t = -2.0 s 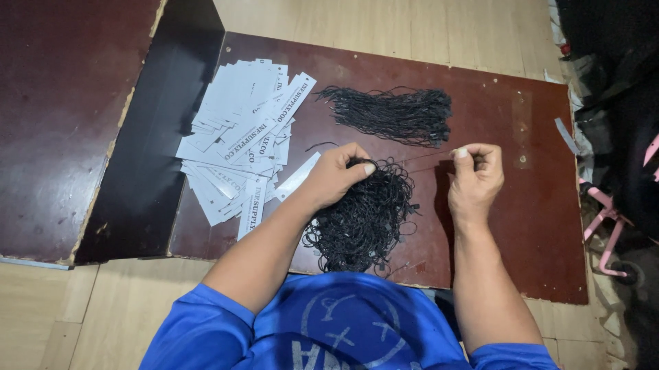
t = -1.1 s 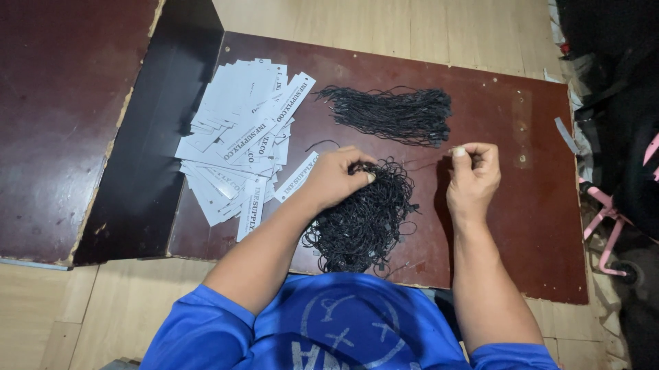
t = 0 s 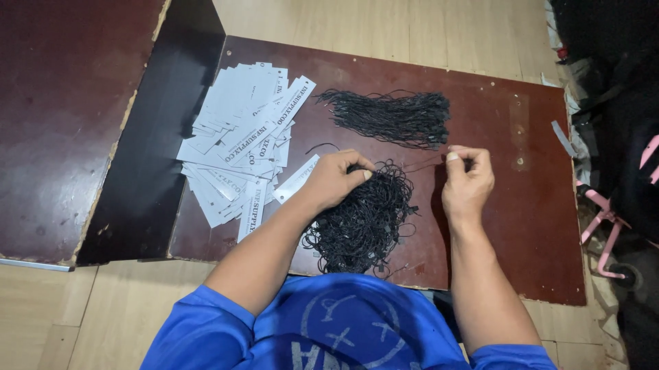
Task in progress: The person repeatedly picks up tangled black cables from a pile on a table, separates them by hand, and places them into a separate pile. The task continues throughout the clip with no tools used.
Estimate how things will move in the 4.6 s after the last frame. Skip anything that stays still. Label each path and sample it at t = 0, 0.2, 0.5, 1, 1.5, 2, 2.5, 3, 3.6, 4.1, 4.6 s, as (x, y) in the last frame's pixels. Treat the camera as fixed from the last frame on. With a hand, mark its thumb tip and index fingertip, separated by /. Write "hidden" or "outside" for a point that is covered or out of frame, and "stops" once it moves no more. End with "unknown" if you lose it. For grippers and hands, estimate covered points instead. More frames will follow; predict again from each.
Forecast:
thin black cable: (412, 163) (438, 165) (412, 166) (412, 154) (390, 149) (386, 148) (385, 148) (385, 140) hidden hidden hidden
white printed paper tag: (297, 179) (297, 179) (297, 179) (297, 179) hidden hidden hidden hidden (305, 173) (293, 166) (281, 160)
left hand: (368, 175)/(371, 170) (371, 190)/(373, 188) (395, 169)/(393, 145) (387, 147)/(390, 149) (340, 138)/(342, 130) (336, 143)/(334, 142) (335, 150)/(335, 150) (334, 143)/(337, 129) (324, 163)/(317, 122) (288, 139)/(296, 118) (310, 192)/(309, 187)
right hand: (454, 158)/(456, 157) (491, 153)/(493, 153) (433, 160)/(436, 161) (445, 154)/(450, 155) (441, 159)/(440, 153) (432, 171)/(432, 160) (429, 172)/(431, 161) (420, 173)/(432, 152) stops

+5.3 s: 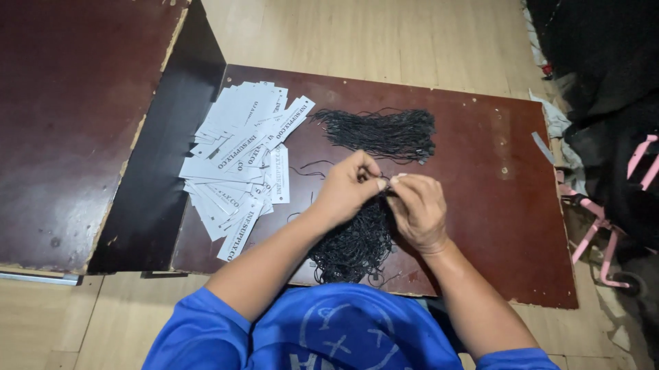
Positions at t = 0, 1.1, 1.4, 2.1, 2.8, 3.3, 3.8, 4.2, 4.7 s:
thin black cable: (385, 184) (387, 173) (386, 173) (384, 166) (392, 178) (381, 169) (379, 175) (379, 168) (375, 167)
left hand: (382, 183)/(377, 173) (347, 178)/(348, 182) (345, 176)/(340, 179) (340, 162)/(337, 164) (358, 188)/(353, 190) (335, 160)/(329, 161) (333, 174)/(325, 176) (332, 162)/(325, 164) (326, 165)/(325, 164)
right hand: (386, 196)/(390, 182) (429, 172)/(428, 167) (430, 173)/(427, 168) (435, 171)/(432, 166) (435, 174)/(434, 167) (431, 174)/(429, 169) (427, 175)/(426, 171) (427, 175)/(426, 172) (432, 181)/(426, 175)

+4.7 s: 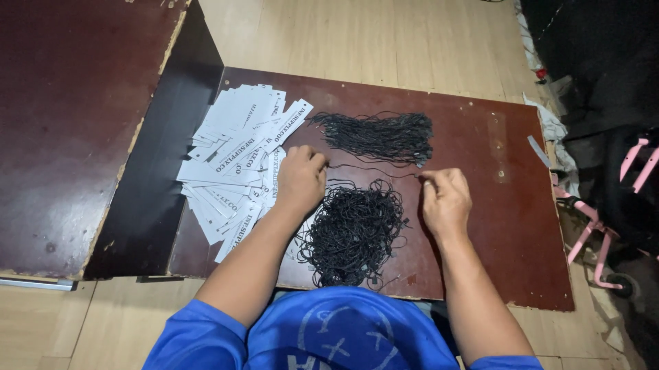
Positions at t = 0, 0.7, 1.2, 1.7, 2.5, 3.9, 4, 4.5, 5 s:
left hand: (324, 168)/(323, 166) (336, 172)/(329, 154) (345, 173)/(331, 151) (354, 166)/(342, 122) (351, 147)/(342, 121) (341, 145)/(341, 122) (350, 163)/(352, 147) (374, 252)/(386, 204) (371, 192)/(372, 176)
right hand: (429, 183)/(424, 177) (420, 184)/(423, 173) (418, 182)/(424, 171) (403, 178)/(427, 132) (399, 158)/(405, 122) (419, 162)/(421, 144) (409, 193)/(411, 190) (403, 206)/(405, 201) (417, 187)/(415, 190)

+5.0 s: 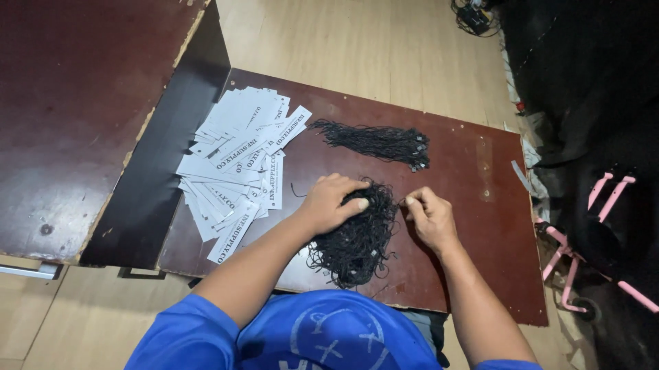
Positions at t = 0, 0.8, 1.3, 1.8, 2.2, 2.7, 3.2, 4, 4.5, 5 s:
thin black cable: (397, 203) (379, 198) (384, 192) (379, 196) (380, 193) (387, 186) (379, 182) (373, 176) stops
left hand: (367, 201)/(368, 186) (385, 211)/(388, 190) (373, 199)/(373, 201) (381, 201)/(377, 202) (374, 195)/(373, 198) (367, 182)/(370, 185) (359, 171)/(358, 177) (333, 163)/(335, 161) (319, 166)/(322, 163) (329, 171)/(330, 170)
right hand: (410, 199)/(407, 202) (385, 197)/(382, 193) (398, 189)/(396, 190) (381, 204)/(378, 193) (389, 196)/(386, 200) (411, 190)/(412, 195) (407, 192)/(399, 187) (414, 188)/(410, 182) (432, 192)/(423, 183) (427, 194)/(418, 189)

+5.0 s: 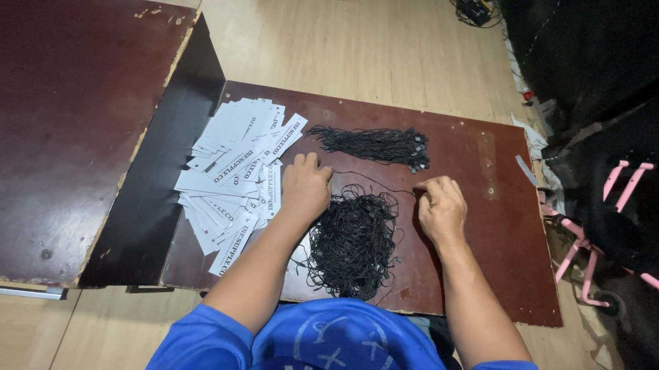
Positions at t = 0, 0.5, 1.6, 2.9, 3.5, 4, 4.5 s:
thin black cable: (374, 181) (372, 173) (372, 164) hidden hidden hidden hidden
thin black cable: hidden hidden hidden (386, 216) (390, 208) stops
left hand: (327, 177)/(328, 176) (326, 180)/(325, 170) (345, 181)/(330, 157) (345, 171)/(338, 150) (382, 222)/(378, 217) (373, 212)/(372, 212) (369, 193)/(367, 181)
right hand: (429, 195)/(419, 190) (421, 196)/(416, 189) (408, 193)/(418, 176) (395, 215)/(393, 207) (404, 197)/(402, 196) (414, 191)/(413, 188) (404, 197)/(403, 192)

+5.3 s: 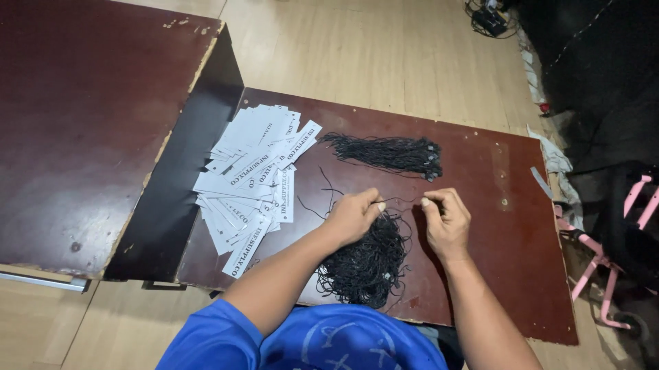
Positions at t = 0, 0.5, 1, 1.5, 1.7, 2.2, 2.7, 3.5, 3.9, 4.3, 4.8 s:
thin black cable: (402, 201) (399, 196) (398, 196) (399, 196) (400, 195) (399, 193) (385, 185) (381, 190) (379, 186) (384, 183) (385, 183)
left hand: (382, 210)/(379, 212) (376, 202)/(379, 202) (380, 200)/(381, 202) (380, 200)/(380, 203) (376, 201)/(372, 203) (366, 198)/(367, 200) (341, 179)/(332, 178) (337, 187)/(335, 193) (332, 185)/(332, 184) (335, 186)/(334, 185) (337, 187)/(341, 173)
right hand: (427, 197)/(427, 195) (429, 198)/(428, 196) (428, 197)/(427, 196) (428, 198)/(428, 195) (432, 196)/(432, 195) (441, 193)/(442, 192) (429, 197)/(430, 191) (428, 202)/(420, 192) (416, 202)/(421, 187) (418, 204)/(430, 188) (421, 204)/(430, 188)

